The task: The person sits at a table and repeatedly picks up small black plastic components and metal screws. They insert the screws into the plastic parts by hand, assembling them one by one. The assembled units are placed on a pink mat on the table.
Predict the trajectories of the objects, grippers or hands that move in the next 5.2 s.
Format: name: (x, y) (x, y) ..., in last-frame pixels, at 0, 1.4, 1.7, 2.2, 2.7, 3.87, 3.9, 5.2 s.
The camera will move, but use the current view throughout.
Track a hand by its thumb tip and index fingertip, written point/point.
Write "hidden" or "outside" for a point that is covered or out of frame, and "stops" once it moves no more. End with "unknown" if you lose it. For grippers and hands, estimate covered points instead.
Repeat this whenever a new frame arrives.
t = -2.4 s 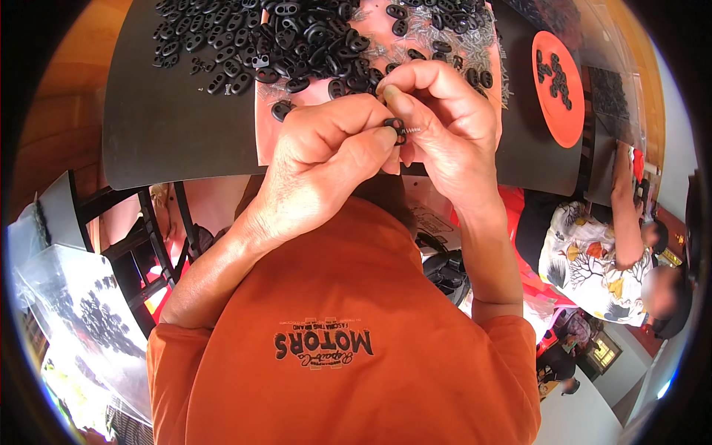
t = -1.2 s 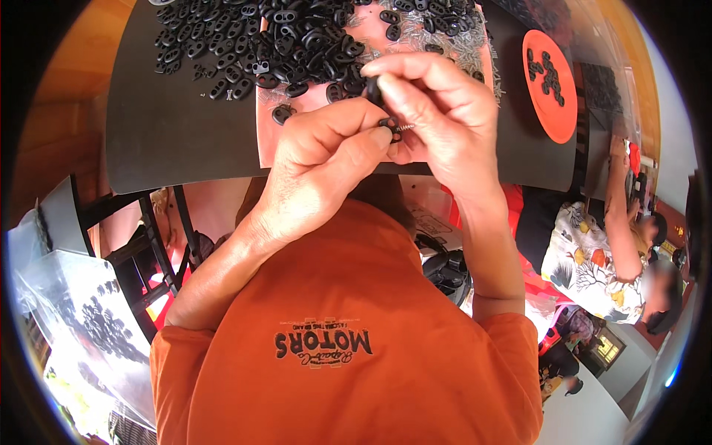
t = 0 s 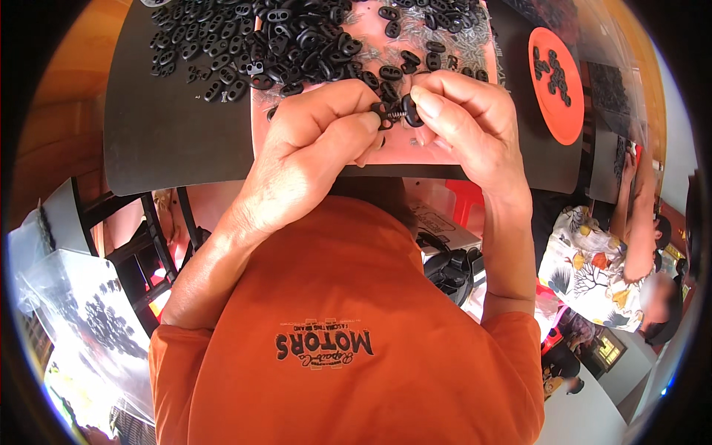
black plastic cord-lock insert: (380, 115) (425, 89) (421, 89) (419, 94) (430, 98) (445, 99) (445, 97) (443, 90)
black oval cord-lock shell: (411, 110) (440, 89) (436, 89) (432, 94) (442, 97) (457, 97) stops
left hand: (370, 117)/(367, 143) (413, 96)/(415, 113) (411, 97)/(409, 118) (411, 101)/(408, 122) (421, 105)/(421, 127) (439, 101)/(444, 121) (438, 100)/(444, 120) (437, 90)/(447, 113)
right hand: (419, 95)/(413, 119) (443, 77)/(452, 97) (438, 80)/(452, 98) (436, 86)/(451, 102) (450, 86)/(448, 103) (463, 94)/(468, 104) (463, 94)/(469, 104) (468, 95)/(473, 117)

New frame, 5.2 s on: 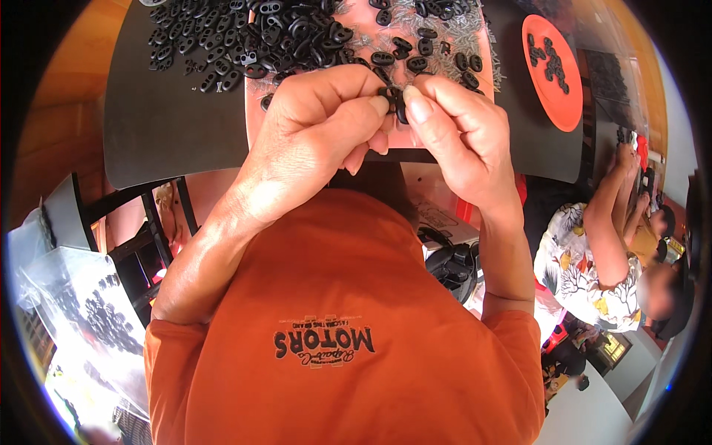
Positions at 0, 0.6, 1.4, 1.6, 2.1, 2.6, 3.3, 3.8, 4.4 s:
black plastic cord-lock insert: (386, 100) (387, 110) (391, 123) (386, 115) (375, 110) (376, 123) hidden hidden hidden
black oval cord-lock shell: (400, 106) (404, 107) (402, 117) (396, 111) (384, 98) (383, 112) (355, 90) (353, 87) hidden
left hand: (379, 101)/(393, 121) (382, 113)/(381, 143) (383, 127)/(373, 159) (373, 123)/(372, 151) (360, 103)/(375, 123) (369, 107)/(368, 130) (334, 87)/(326, 119) (336, 84)/(325, 115) (327, 27)/(302, 55)
right hand: (409, 103)/(420, 123) (409, 98)/(431, 124) (407, 109)/(420, 122) (400, 105)/(413, 115) (360, 130)/(392, 92) (362, 143)/(404, 110) (348, 119)/(375, 117) (355, 115)/(383, 125) (387, 112)/(389, 120)

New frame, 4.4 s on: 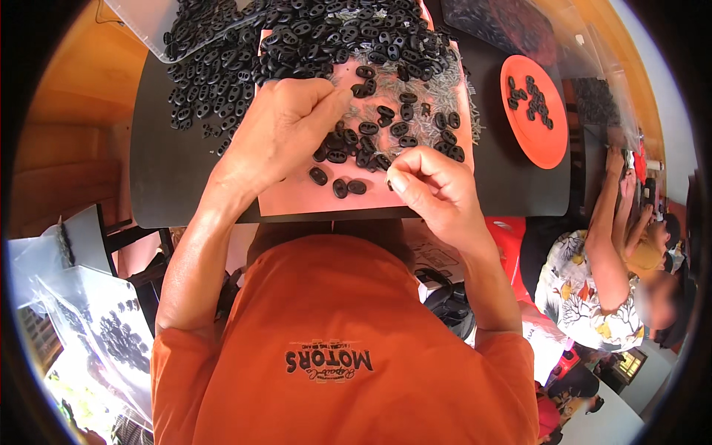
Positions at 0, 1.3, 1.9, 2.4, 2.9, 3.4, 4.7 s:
black plastic cord-lock insert: hidden (355, 166) (355, 174) (357, 167) (367, 162) (374, 153) (374, 168)
small metal spring: hidden (364, 158) (359, 171) (364, 160) (373, 155) (381, 146) (384, 166)
left hand: (342, 99)/(321, 122) (342, 168)/(341, 178) (337, 173)/(338, 178) (341, 165)/(340, 175) (351, 162)/(351, 173) (357, 156)/(359, 168) (364, 162)/(369, 181)
right hand: (394, 176)/(396, 183) (383, 118)/(383, 111) (370, 81)/(358, 71) (382, 95)/(361, 87) (386, 102)/(370, 90) (381, 84)/(384, 77) (395, 141)/(388, 135)

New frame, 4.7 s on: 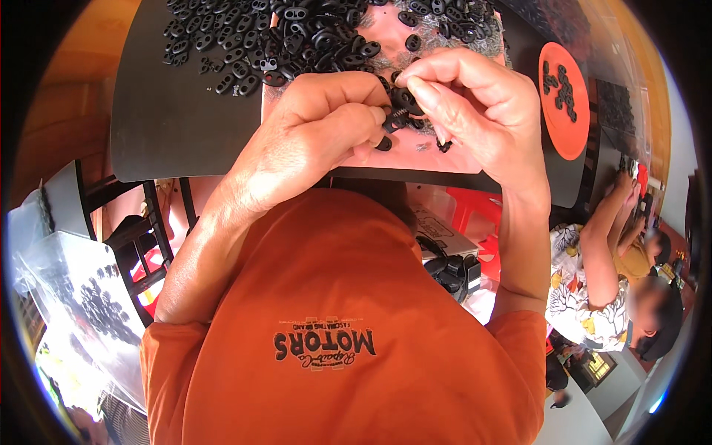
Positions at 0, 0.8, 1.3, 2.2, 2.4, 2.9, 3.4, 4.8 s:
black plastic cord-lock insert: (389, 119) (400, 119) (401, 128) (416, 137) (413, 140) (411, 122) (409, 146) (406, 151)
black oval cord-lock shell: (411, 99) (410, 110) (408, 117) (422, 123) (416, 128) (415, 111) (414, 129) (410, 141)
left hand: (380, 110)/(382, 134) (395, 110)/(394, 135) (388, 118)/(392, 141) (406, 117)/(400, 138) (403, 123)/(388, 145) (393, 107)/(378, 135) (397, 127)/(392, 148) (395, 159)/(369, 158)
right hand: (418, 92)/(410, 85) (408, 109)/(411, 71) (389, 148)/(413, 112) (403, 149)/(431, 118) (396, 151)/(434, 133) (399, 142)/(425, 143) (394, 157)/(436, 132) (375, 171)/(421, 146)

